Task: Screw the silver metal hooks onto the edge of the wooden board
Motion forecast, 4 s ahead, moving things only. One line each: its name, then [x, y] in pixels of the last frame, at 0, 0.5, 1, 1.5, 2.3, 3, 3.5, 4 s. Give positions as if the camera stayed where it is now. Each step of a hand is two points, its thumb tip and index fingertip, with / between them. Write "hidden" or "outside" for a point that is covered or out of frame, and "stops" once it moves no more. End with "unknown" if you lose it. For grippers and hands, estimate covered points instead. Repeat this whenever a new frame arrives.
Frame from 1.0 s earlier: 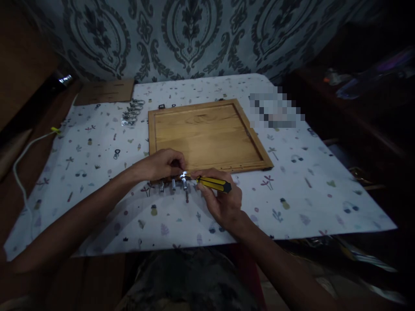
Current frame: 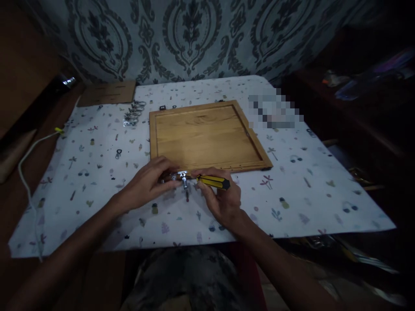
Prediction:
yellow and black screwdriver: [210, 181] [211, 180] [211, 180] [211, 179] [209, 176] [204, 174] [201, 166] [200, 163]
left hand: [182, 180]/[179, 170] [181, 191]/[181, 175] [189, 191]/[181, 174] [189, 189]/[181, 176] stops
right hand: [199, 181]/[197, 175] [200, 180]/[196, 175] [199, 180]/[196, 174] [199, 181]/[196, 174] [195, 179]/[194, 171] [192, 177]/[190, 172] [187, 170]/[192, 164] [196, 160]/[194, 154]

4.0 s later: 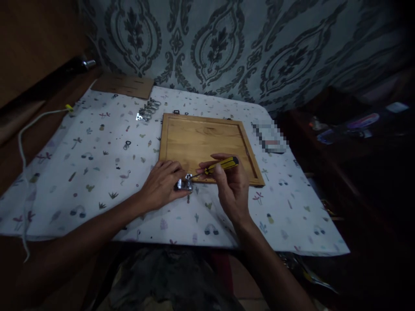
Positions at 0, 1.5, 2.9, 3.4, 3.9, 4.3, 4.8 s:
right hand: [215, 164]/[210, 159] [214, 165]/[215, 158] [215, 164]/[218, 159] [223, 162]/[227, 157] [220, 162]/[224, 158] [213, 164]/[220, 161] [214, 164]/[221, 160]

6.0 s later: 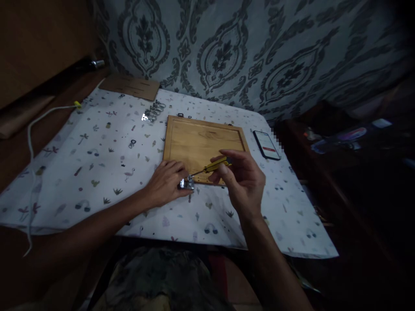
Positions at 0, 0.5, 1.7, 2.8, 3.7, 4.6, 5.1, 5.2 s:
right hand: [216, 163]/[219, 155] [214, 164]/[218, 156] [222, 164]/[223, 163] [217, 163]/[220, 163] [215, 165]/[217, 162] [214, 163]/[217, 158] [215, 162]/[220, 161] [218, 161]/[224, 160]

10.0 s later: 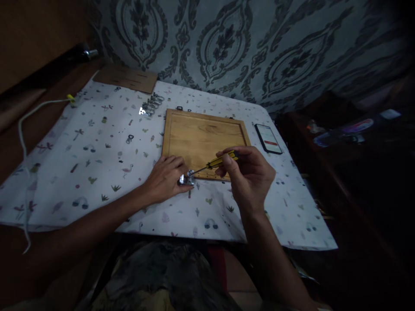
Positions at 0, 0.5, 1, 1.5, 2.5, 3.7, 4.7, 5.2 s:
right hand: [220, 154]/[226, 153] [210, 155]/[220, 145] [219, 156]/[217, 148] [217, 154]/[222, 152] [211, 156]/[219, 154] [204, 165]/[207, 155] [213, 155]/[214, 155] [210, 156]/[211, 156]

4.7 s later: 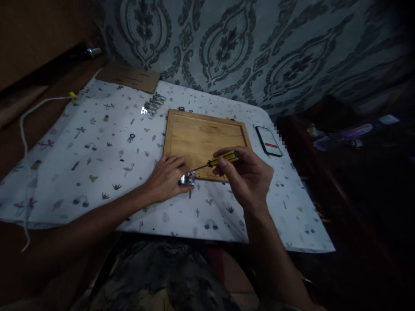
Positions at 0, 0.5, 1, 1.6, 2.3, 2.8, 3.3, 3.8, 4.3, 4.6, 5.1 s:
right hand: [216, 156]/[216, 156] [213, 157]/[213, 156] [201, 159]/[218, 161] [211, 155]/[222, 154] [219, 156]/[222, 149] [220, 160]/[224, 153] [218, 159]/[222, 152] [205, 166]/[217, 165] [212, 162]/[217, 158] [210, 161]/[216, 156] [206, 164]/[216, 157]

